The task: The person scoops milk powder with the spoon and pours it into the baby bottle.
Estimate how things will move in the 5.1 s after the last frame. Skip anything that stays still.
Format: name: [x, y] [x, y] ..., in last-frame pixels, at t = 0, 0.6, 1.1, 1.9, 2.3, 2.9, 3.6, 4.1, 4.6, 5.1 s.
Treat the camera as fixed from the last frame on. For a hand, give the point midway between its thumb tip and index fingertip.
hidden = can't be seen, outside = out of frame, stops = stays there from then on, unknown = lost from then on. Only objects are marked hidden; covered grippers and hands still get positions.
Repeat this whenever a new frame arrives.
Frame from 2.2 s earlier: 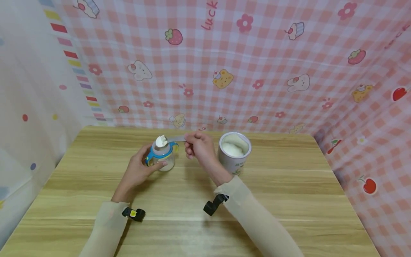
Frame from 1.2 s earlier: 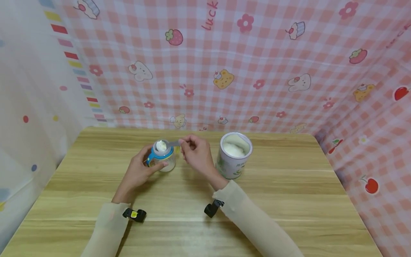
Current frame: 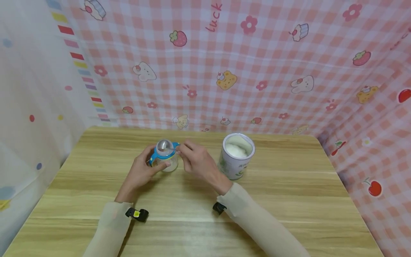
metal measuring spoon: [172, 148] [172, 149] [172, 147] [174, 145] [177, 144] [182, 141] [199, 135] [213, 133] [229, 132] [242, 135]
left hand: [167, 153] [167, 153] [167, 153] [166, 153] [167, 153] [166, 153] [164, 143] [168, 140] [177, 139] [191, 141]
right hand: [178, 151] [181, 153] [182, 153] [186, 145] [188, 144] [194, 140] [212, 136] [226, 134] [242, 133] [253, 135]

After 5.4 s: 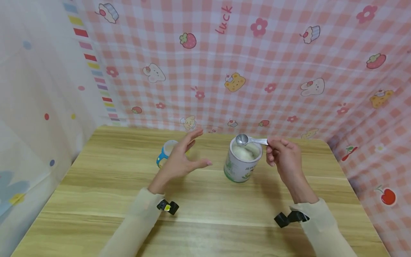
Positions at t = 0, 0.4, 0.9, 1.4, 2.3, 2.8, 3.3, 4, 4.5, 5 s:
metal measuring spoon: [252, 141] [251, 144] [250, 146] [252, 147] [252, 152] [250, 155] [248, 156] [247, 155] [248, 156] [250, 152]
left hand: [206, 144] [218, 150] [227, 154] [235, 154] stops
right hand: [264, 140] [261, 142] [258, 145] [257, 145] [253, 153] [251, 155] [248, 155] [248, 153] [250, 153] [256, 147]

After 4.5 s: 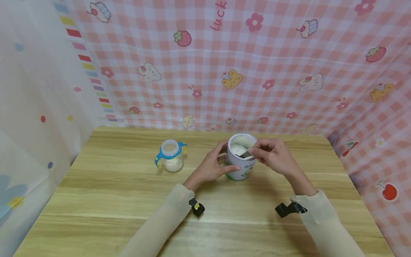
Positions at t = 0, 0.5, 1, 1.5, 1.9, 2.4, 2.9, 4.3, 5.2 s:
metal measuring spoon: [246, 154] [248, 150] [249, 148] [249, 147] [250, 146] [249, 142] [244, 141] [213, 138] [189, 137]
left hand: [234, 152] [234, 152] [234, 152] [234, 152] [234, 152] [232, 151] [224, 146] [177, 134] [168, 146]
right hand: [248, 151] [254, 145] [258, 143] [260, 143] [261, 142] [263, 139] [259, 138] [228, 135] [204, 134]

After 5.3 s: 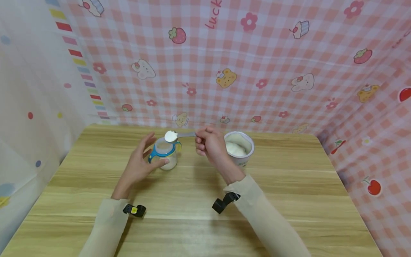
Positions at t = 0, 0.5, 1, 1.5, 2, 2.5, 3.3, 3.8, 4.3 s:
metal measuring spoon: [182, 135] [176, 137] [173, 141] [172, 142] [172, 143] [172, 144] [171, 145] stops
right hand: [197, 133] [190, 135] [185, 138] [184, 139] [182, 141] [180, 143] [179, 148] [183, 151] [181, 152]

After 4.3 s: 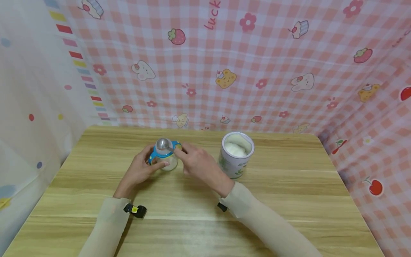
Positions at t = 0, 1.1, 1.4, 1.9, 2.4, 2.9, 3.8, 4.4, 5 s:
metal measuring spoon: [171, 148] [171, 146] [173, 145] [174, 143] [180, 141] [192, 137] [222, 133] [238, 134] [243, 140]
left hand: [166, 152] [166, 152] [166, 152] [167, 152] [166, 151] [163, 144] [171, 139] [188, 142] [203, 147]
right hand: [181, 153] [182, 152] [183, 149] [186, 144] [193, 141] [206, 137] [235, 133] [250, 135] [253, 140]

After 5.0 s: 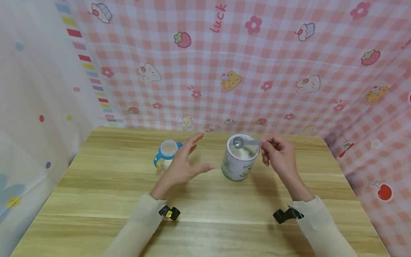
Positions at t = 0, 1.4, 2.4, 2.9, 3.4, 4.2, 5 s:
metal measuring spoon: [248, 142] [246, 142] [239, 146] [239, 150] [240, 153] [242, 153] [245, 151]
left hand: [208, 148] [233, 153] stops
right hand: [258, 142] [247, 145] [240, 144] [239, 148] [239, 151] [244, 149] [251, 145]

